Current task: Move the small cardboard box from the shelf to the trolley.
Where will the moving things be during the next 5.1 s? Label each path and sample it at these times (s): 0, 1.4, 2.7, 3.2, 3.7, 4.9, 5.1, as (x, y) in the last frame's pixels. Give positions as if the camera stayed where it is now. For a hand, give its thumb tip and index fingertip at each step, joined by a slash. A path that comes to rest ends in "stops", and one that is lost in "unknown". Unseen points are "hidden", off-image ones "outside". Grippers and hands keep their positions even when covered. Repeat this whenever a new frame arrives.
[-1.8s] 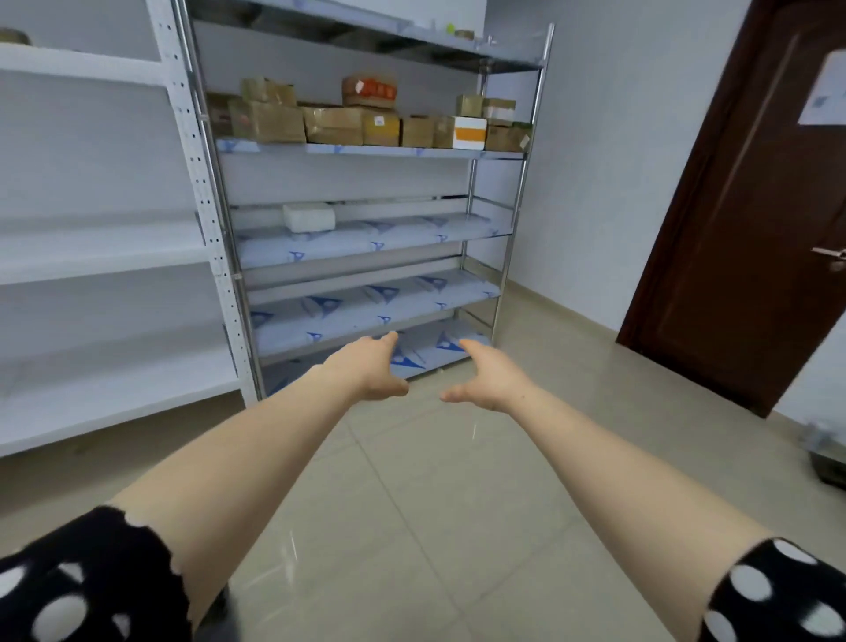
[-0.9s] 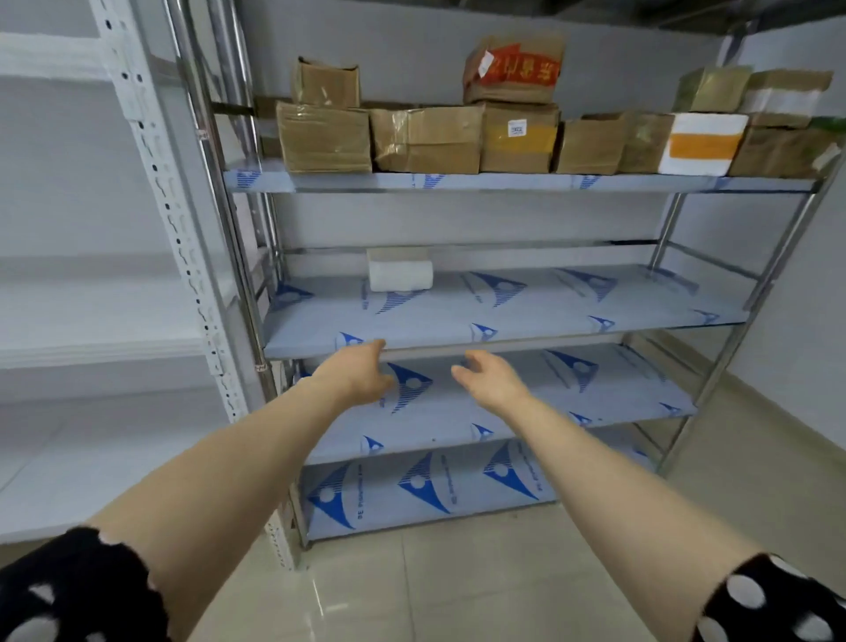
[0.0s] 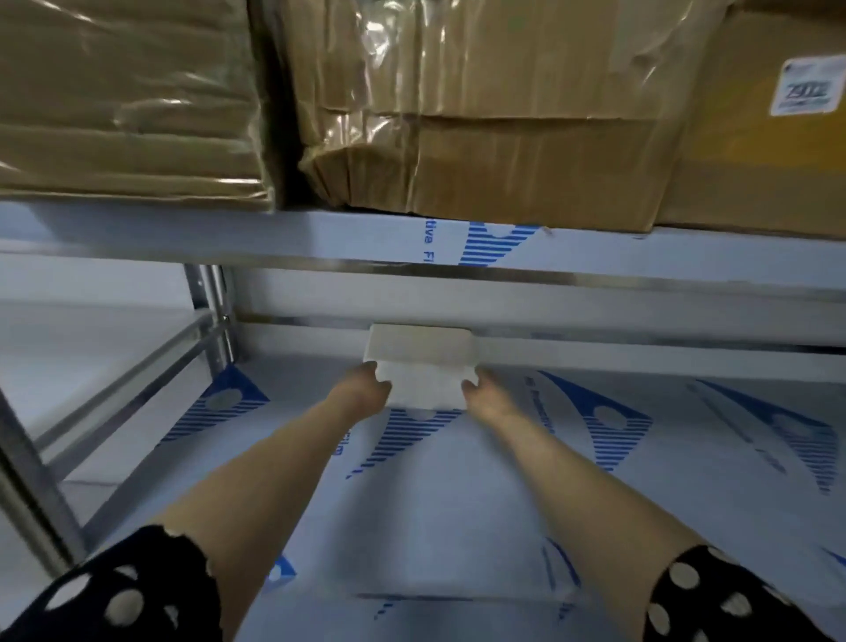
white foam box: (420, 367) (411, 474) (114, 628) outside hidden hidden hidden
left hand: (385, 381)/(373, 368) (356, 446)/(315, 436) outside unknown
right hand: (466, 380)/(478, 368) (484, 443)/(490, 453) (238, 583)/(228, 543) outside unknown

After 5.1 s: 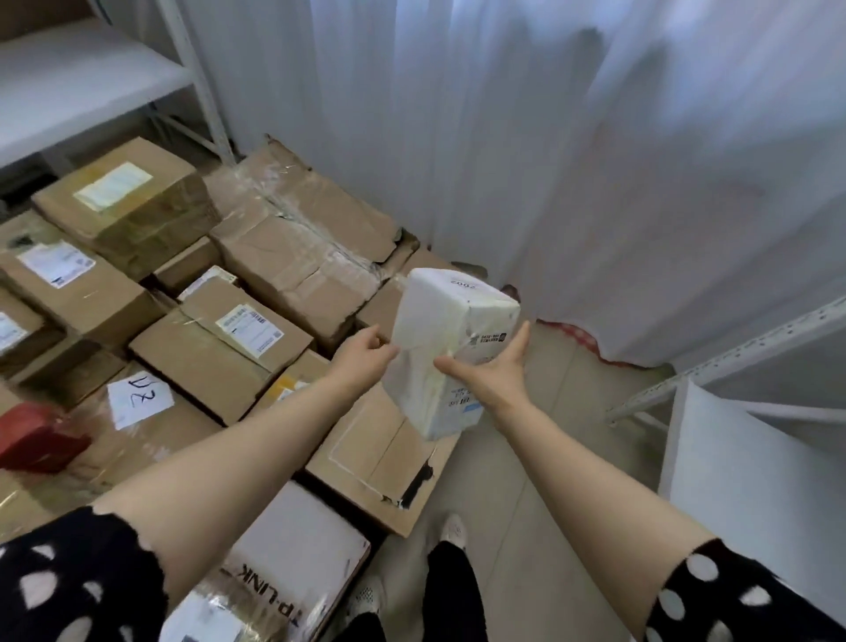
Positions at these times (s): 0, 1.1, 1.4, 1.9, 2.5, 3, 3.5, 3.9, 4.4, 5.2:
white foam box: (447, 348) (351, 332) (362, 343) (354, 351) (359, 346) (356, 348) (357, 341) (361, 331) stops
left hand: (407, 338)/(394, 327) (345, 299)/(322, 305) (353, 315)/(332, 318) (344, 322)/(329, 328) (356, 335)/(325, 318) (347, 338)/(325, 318) (349, 333)/(322, 311) (343, 326)/(324, 295) (388, 385)/(397, 342) outside
right hand: (432, 356)/(530, 316) (370, 306)/(371, 306) (383, 314)/(380, 311) (379, 319)/(380, 318) (383, 318)/(381, 312) (380, 323)/(380, 317) (376, 321)/(382, 305) (384, 317)/(394, 304) (449, 384)/(484, 360) outside

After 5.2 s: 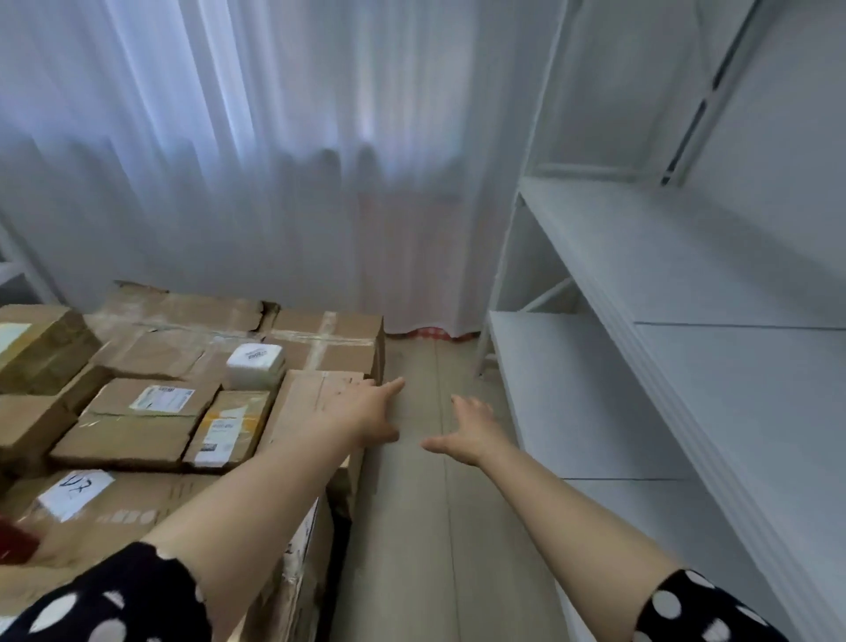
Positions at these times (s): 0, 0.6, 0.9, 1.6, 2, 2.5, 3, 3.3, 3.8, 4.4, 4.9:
left hand: (397, 429)/(401, 371) outside unknown
right hand: (420, 441)/(454, 396) outside unknown

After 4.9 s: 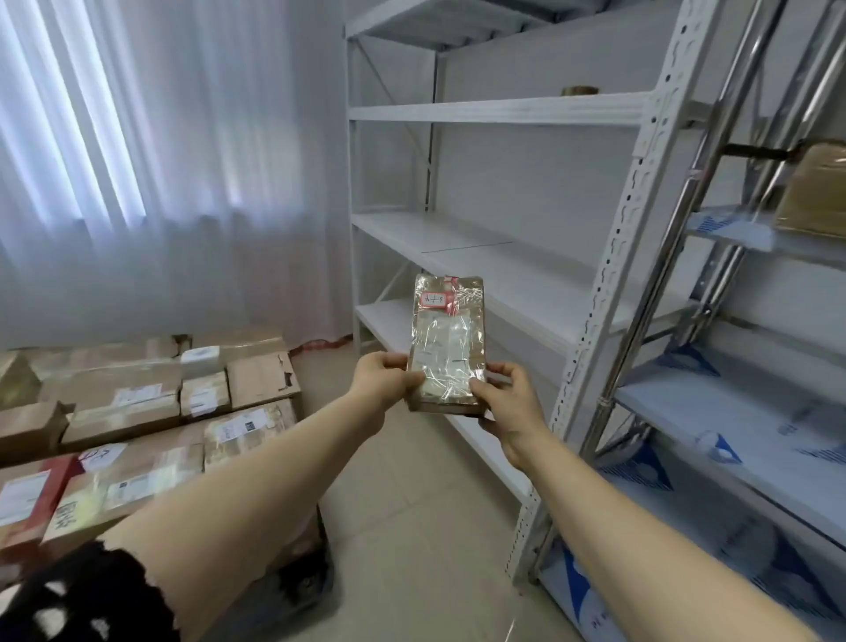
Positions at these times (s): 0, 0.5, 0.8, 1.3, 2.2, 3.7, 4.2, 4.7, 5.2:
small taped cardboard box with red sticker: (447, 343) (315, 392) (254, 397) (222, 387) (134, 376) outside outside outside outside
left hand: (421, 382)/(420, 368) (289, 386)/(274, 409) (235, 400)/(227, 414) (211, 389)/(209, 401) (114, 361)/(108, 372) outside outside outside outside
right hand: (471, 384)/(483, 368) (332, 410)/(346, 405) (276, 411)/(285, 407) (251, 391)/(254, 393) (165, 362)/(169, 371) outside outside outside outside

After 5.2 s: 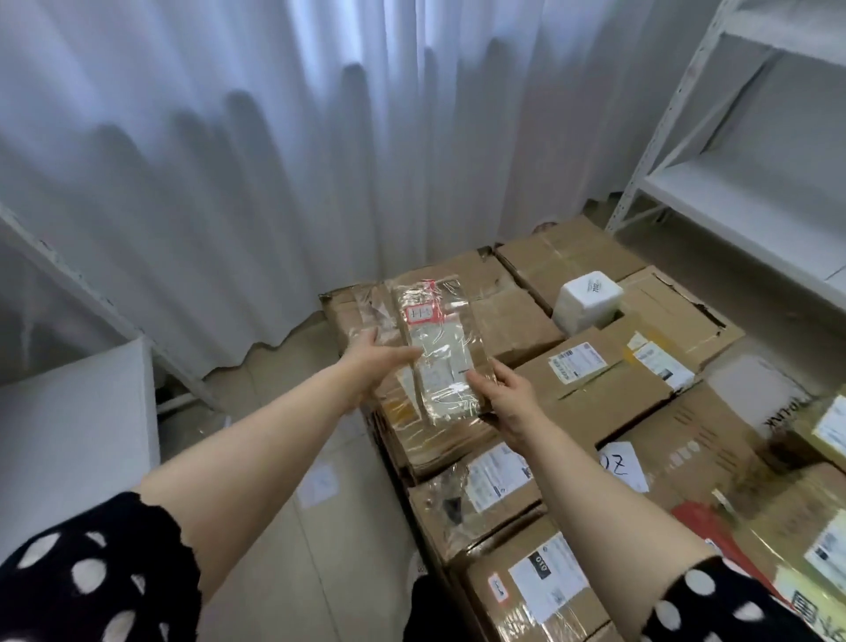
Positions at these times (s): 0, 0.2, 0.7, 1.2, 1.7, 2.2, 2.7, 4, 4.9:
small taped cardboard box with red sticker: (442, 348) (473, 313) (503, 328) (490, 373) (494, 382) (491, 390) (493, 384) hidden hidden
left hand: (428, 349)/(382, 325) (441, 270)/(407, 241) (480, 299)/(479, 295) (467, 347)/(467, 339) (477, 366)/(471, 358) (472, 371)/(469, 365) (476, 368)/(474, 365) outside unknown
right hand: (462, 375)/(473, 360) (495, 336)/(504, 321) (521, 336)/(533, 330) (518, 387)/(522, 381) (512, 395)/(528, 387) (520, 409)/(521, 389) (524, 408)/(518, 393) outside unknown

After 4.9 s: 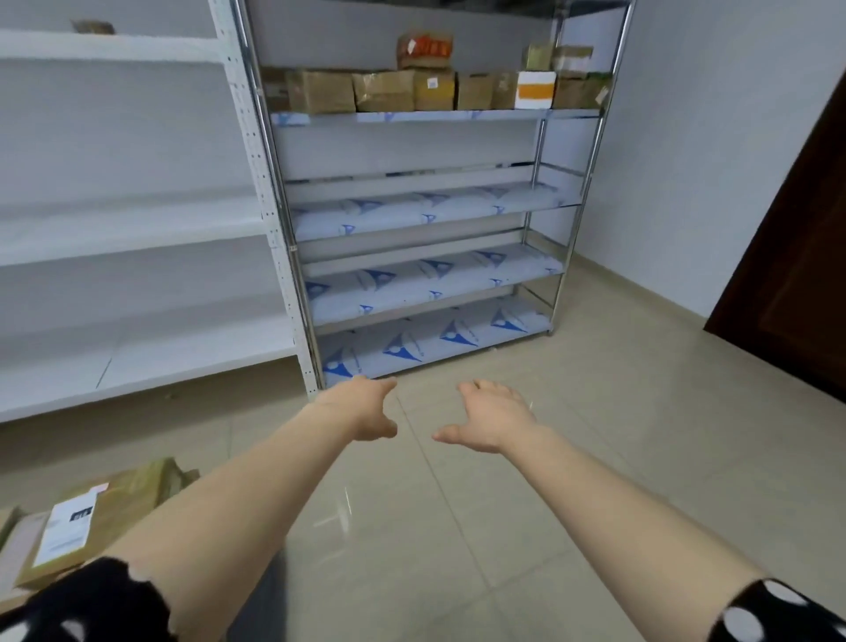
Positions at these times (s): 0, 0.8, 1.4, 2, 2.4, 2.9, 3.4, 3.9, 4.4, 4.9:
long cardboard box with white shipping label: (321, 91) (321, 91) (321, 91) (322, 94) (318, 97) (317, 100) (317, 105) (307, 140) (229, 260) (70, 562)
left hand: (394, 423)/(395, 372) (367, 151)/(366, 121) (332, 104)/(328, 79) (313, 69)/(306, 72) (295, 65)/(292, 71) (301, 72)/(296, 75) (307, 81)/(301, 85) (312, 129)/(304, 125) (245, 243)/(223, 251) (96, 550)/(48, 594)
right hand: (431, 429)/(461, 384) (403, 146)/(406, 143) (365, 94)/(361, 88) (344, 77)/(344, 70) (338, 62)/(340, 74) (330, 69)/(335, 75) (331, 79)/(335, 83) (333, 132)/(333, 137) (266, 236)/(259, 239) (143, 486)/(131, 493)

